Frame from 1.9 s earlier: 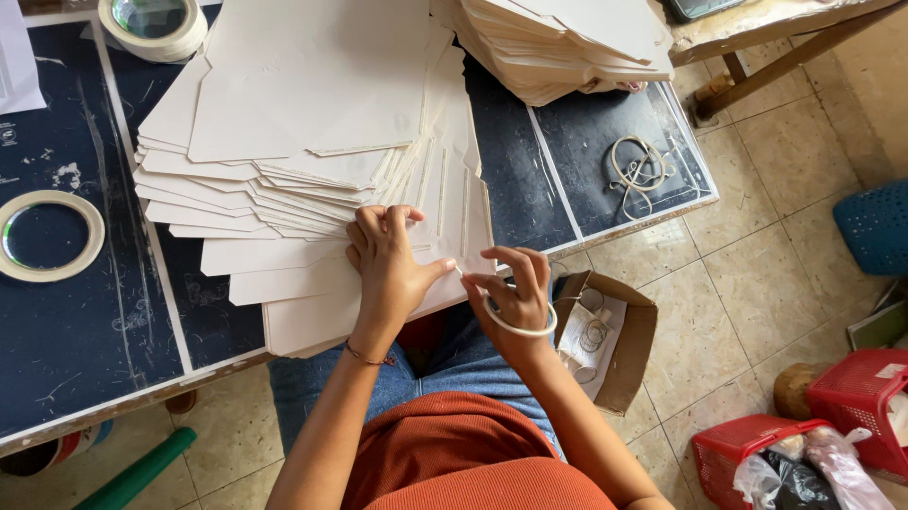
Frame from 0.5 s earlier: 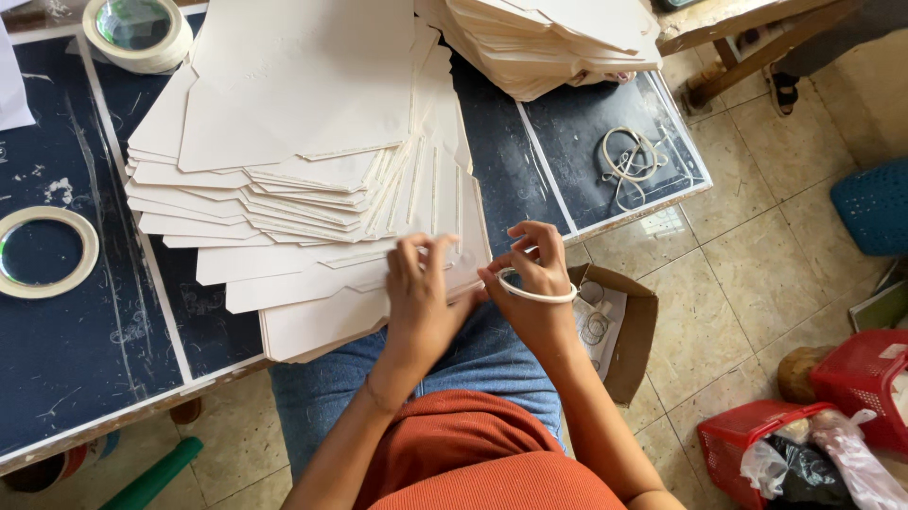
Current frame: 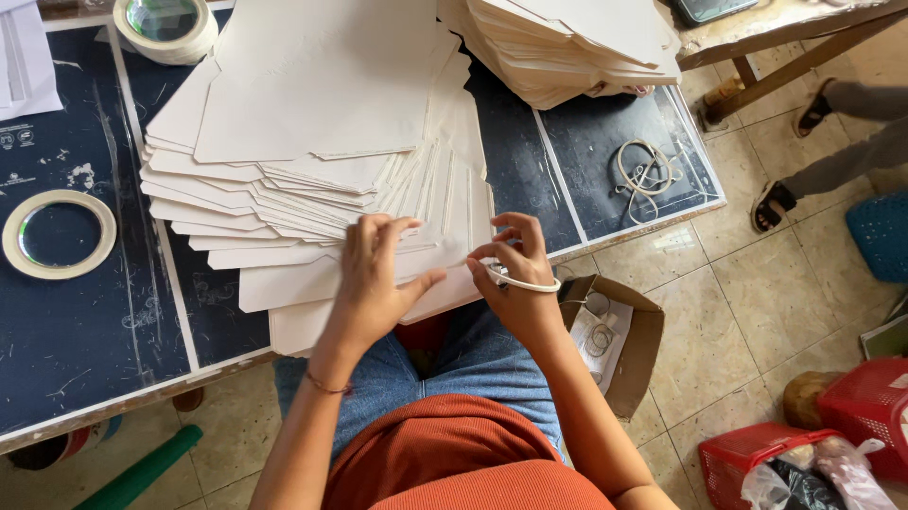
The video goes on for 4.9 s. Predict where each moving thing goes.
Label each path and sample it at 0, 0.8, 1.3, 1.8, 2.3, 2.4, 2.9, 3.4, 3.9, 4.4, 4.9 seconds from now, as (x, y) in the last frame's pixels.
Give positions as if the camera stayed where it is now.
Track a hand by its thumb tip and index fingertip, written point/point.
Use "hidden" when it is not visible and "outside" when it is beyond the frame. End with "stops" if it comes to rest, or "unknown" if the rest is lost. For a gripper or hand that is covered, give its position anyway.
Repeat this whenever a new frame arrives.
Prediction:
thin white tape roll: (524, 278) (494, 321) (499, 320) (547, 297) (521, 278) (521, 282) (528, 316) (473, 326) (553, 294) (560, 292) (528, 287)
left hand: (442, 275)/(418, 225) (414, 287)/(386, 236) (401, 320)/(358, 262) (484, 306)/(456, 250) (426, 285)/(402, 219) (439, 274)/(423, 214) (457, 268)/(421, 216) (402, 318)/(365, 257) (410, 320)/(373, 255) (394, 246)/(398, 241) (448, 269)/(420, 214)
right hand: (472, 258)/(478, 255) (434, 308)/(439, 304) (441, 298)/(452, 297) (494, 274)/(508, 277) (469, 261)/(476, 256) (470, 263)/(476, 260) (471, 283)/(477, 281) (412, 312)/(420, 310) (495, 278)/(510, 280) (496, 255)/(512, 258) (480, 256)/(484, 251)

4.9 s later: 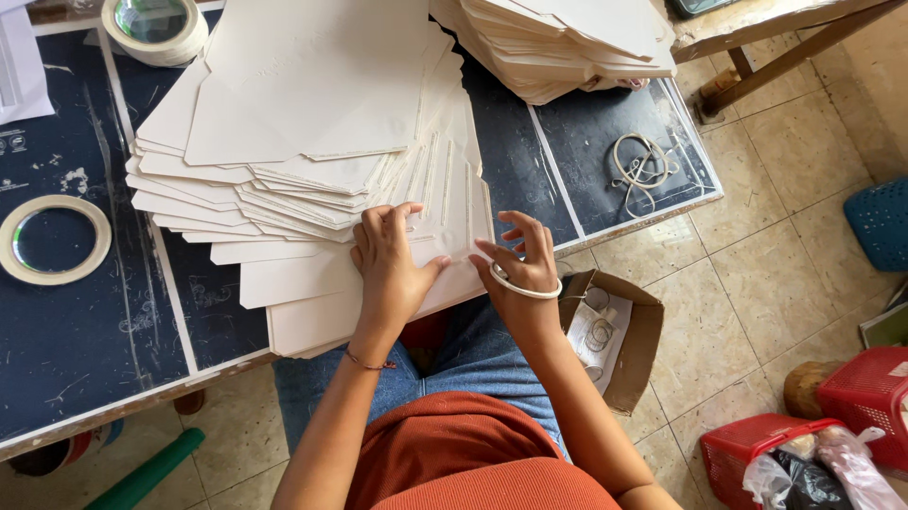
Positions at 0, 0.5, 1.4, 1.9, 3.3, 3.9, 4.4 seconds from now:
thin white tape roll: (525, 282) (520, 313) (550, 288) (551, 288) (474, 324) (553, 289) (547, 290)
left hand: (445, 266)/(416, 211) (436, 259)/(409, 211) (407, 316)/(372, 257) (390, 240)/(397, 242) (404, 314)/(369, 261) (436, 303)/(403, 243) (360, 241)/(380, 233)
right hand: (476, 252)/(481, 246) (464, 286)/(468, 284) (493, 274)/(510, 275) (487, 251)/(504, 256) (414, 309)/(420, 306) (493, 271)/(511, 273) (477, 253)/(493, 252)

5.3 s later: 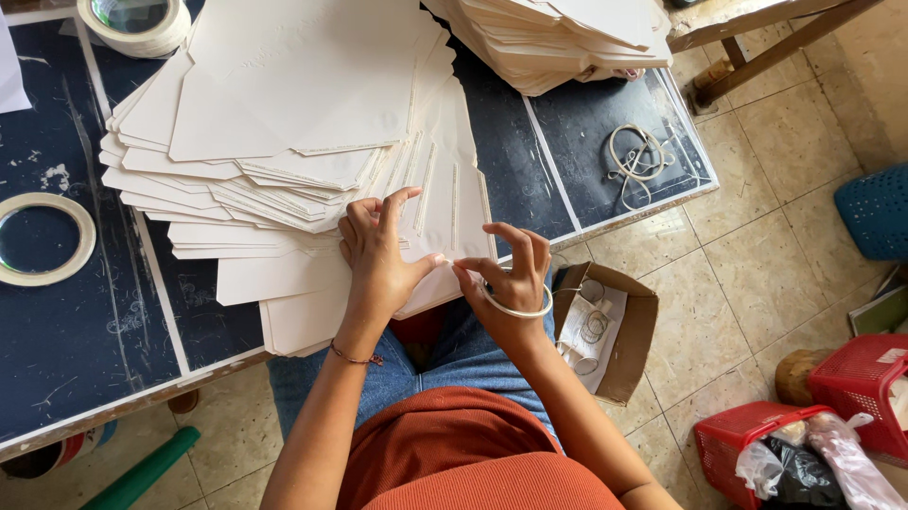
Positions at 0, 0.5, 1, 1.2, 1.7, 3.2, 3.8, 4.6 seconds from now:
thin white tape roll: (516, 297) (492, 319) (486, 326) (560, 296) (478, 325) (514, 275) (515, 307) (549, 279)
left hand: (441, 264)/(417, 192) (421, 279)/(394, 215) (403, 315)/(355, 244) (400, 314)/(362, 247) (396, 309)/(360, 254) (435, 268)/(420, 217) (430, 259)/(410, 214) (402, 312)/(370, 262)
right hand: (458, 265)/(463, 266) (427, 303)/(433, 298) (432, 290)/(432, 283) (497, 264)/(500, 265) (412, 306)/(414, 303) (461, 254)/(469, 252) (453, 285)/(458, 283) (490, 268)/(504, 269)

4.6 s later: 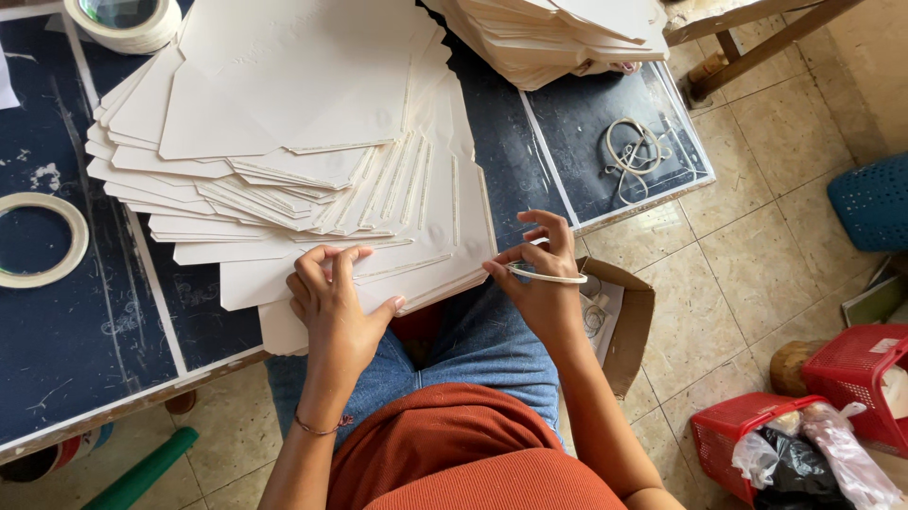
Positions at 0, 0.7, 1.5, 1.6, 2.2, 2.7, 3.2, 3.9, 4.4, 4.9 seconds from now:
thin white tape roll: (546, 272) (521, 276) (526, 310) (513, 307) (461, 329) (534, 278) (518, 269) (526, 306) (464, 313) (544, 276)
left hand: (399, 307)/(366, 257) (380, 227)/(378, 228) (446, 261)/(411, 228) (430, 262)/(408, 227) (389, 314)/(350, 259) (426, 298)/(391, 248) (370, 225)/(371, 235) (439, 256)/(406, 227) (398, 311)/(354, 264) (411, 303)/(376, 253)
right hand: (487, 262)/(501, 262) (466, 245)/(474, 245) (468, 275)/(470, 276) (457, 283)/(461, 279) (402, 299)/(422, 308) (478, 264)/(497, 266) (460, 239)/(472, 237) (466, 274)/(469, 274) (404, 303)/(410, 300) (490, 265)/(503, 264)

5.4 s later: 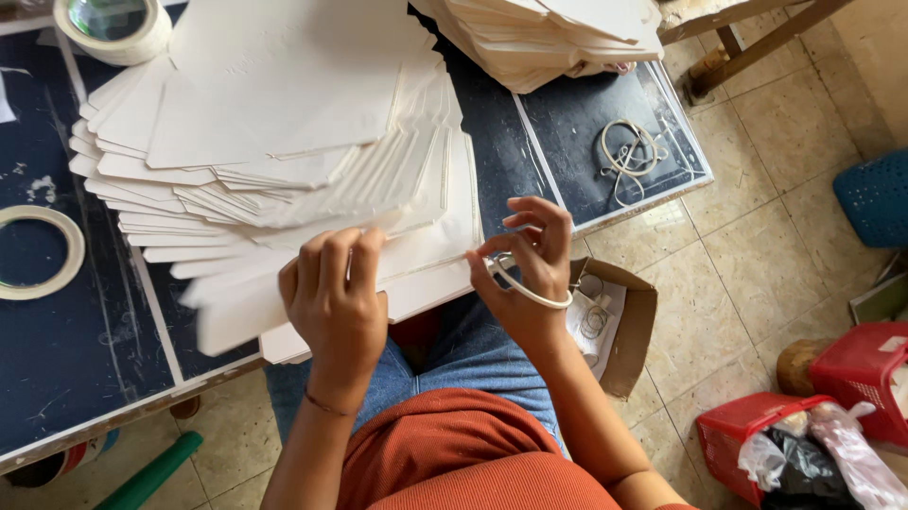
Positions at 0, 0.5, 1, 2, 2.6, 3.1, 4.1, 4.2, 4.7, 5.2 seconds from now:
thin white tape roll: (531, 283) (511, 278) (491, 312) (477, 331) (539, 287) (541, 287) (517, 300) (517, 308) (521, 322) (471, 322)
left hand: (359, 241)/(379, 235) (438, 266)/(407, 214) (411, 278)/(385, 223) (385, 321)/(353, 265) (388, 317)/(352, 267) (485, 305)/(460, 259) (445, 264)/(407, 211) (441, 260)/(407, 210) (444, 266)/(401, 212) (391, 316)/(351, 261)
right hand: (469, 250)/(484, 253) (462, 258)/(466, 257) (432, 295)/(434, 284) (405, 313)/(403, 309) (478, 271)/(495, 271) (476, 263)/(492, 265) (462, 271)/(463, 272) (465, 275)/(465, 275) (475, 285)/(479, 284) (402, 315)/(411, 311)

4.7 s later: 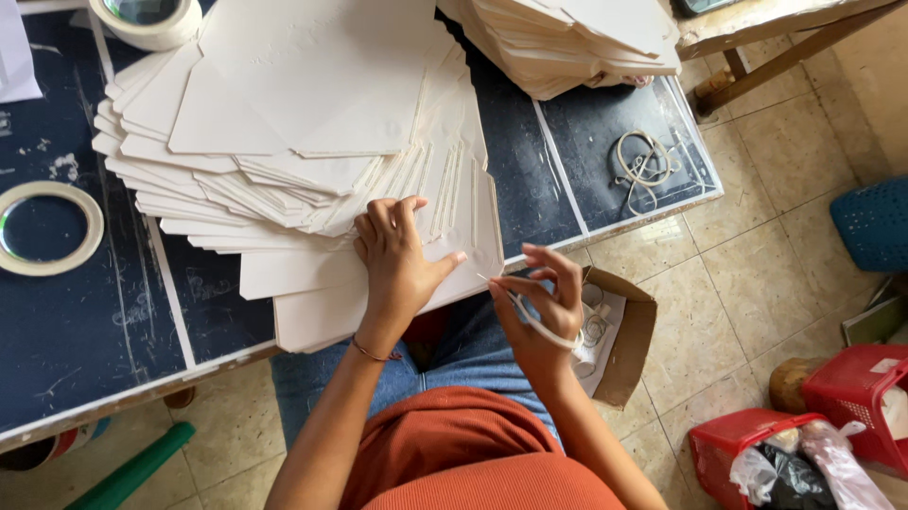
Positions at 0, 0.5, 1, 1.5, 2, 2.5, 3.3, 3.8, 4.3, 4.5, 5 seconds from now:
thin white tape roll: (539, 320) (487, 319) (555, 282) (563, 281) (535, 277) (527, 312) (554, 284) (565, 287) (523, 275) (528, 275) (521, 307)
left hand: (460, 263)/(421, 208) (406, 311)/(369, 254) (414, 312)/(379, 256) (392, 253)/(401, 247) (453, 267)/(445, 220) (447, 260)/(440, 219) (406, 313)/(392, 259) (410, 274)/(429, 251) (433, 262)/(422, 196) (452, 260)/(412, 192) (435, 261)/(405, 199)
right hand: (495, 282)/(499, 281) (418, 310)/(427, 306) (500, 271)/(514, 270) (504, 245)/(516, 250) (479, 252)/(485, 233) (469, 287)/(471, 281) (498, 270)/(513, 273) (510, 247)/(523, 254) (474, 250)/(478, 250) (478, 251)/(483, 250) (462, 289)/(466, 288)

